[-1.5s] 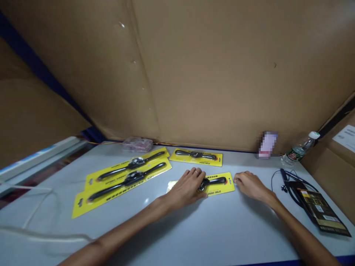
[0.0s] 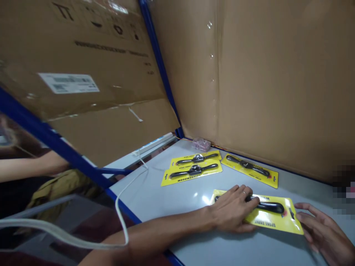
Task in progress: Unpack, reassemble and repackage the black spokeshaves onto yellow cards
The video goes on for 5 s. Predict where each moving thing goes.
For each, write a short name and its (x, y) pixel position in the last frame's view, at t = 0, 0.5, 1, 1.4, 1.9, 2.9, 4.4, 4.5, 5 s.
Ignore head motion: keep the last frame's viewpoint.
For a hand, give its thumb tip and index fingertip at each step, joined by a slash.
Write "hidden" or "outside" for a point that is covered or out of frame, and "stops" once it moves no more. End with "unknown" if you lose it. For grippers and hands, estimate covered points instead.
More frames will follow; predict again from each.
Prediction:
yellow backing card: (258, 211) (271, 213) (293, 217) (279, 218) (282, 219) (279, 218) (290, 180) (274, 183) (272, 193)
clear plastic blister cover: (250, 206) (250, 206) (250, 206) (250, 206) (250, 206) (250, 206) (250, 206) (268, 230) (279, 200)
left hand: (259, 231)/(257, 205) (265, 237)/(255, 204) (257, 232)/(252, 206) (250, 221)/(252, 203) (245, 219)/(251, 202) (250, 222)/(253, 204) (257, 237)/(259, 214) (262, 248)/(264, 222) (267, 211)/(271, 188)
right hand: (294, 211)/(292, 211) (302, 211)/(303, 215) (339, 219)/(348, 232) (354, 202)/(347, 217) outside/(350, 222) outside/(341, 197) (345, 199)/(336, 203) (335, 199)/(328, 197) (348, 203)/(338, 202)

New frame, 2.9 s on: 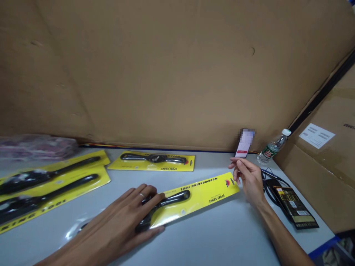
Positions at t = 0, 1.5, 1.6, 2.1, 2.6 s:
yellow backing card: (193, 199) (205, 159) (193, 166) (191, 177) (191, 177)
clear plastic blister cover: (141, 219) (141, 219) (167, 227) (178, 187) (197, 179)
left hand: (162, 223)/(167, 201) (170, 234)/(173, 208) (176, 241)/(179, 212) (179, 201)/(183, 175) (187, 188)/(202, 174)
right hand: (236, 160)/(230, 160) (233, 160)/(230, 165) (229, 162)/(227, 163) (235, 162)/(231, 163) (245, 157)/(240, 158)

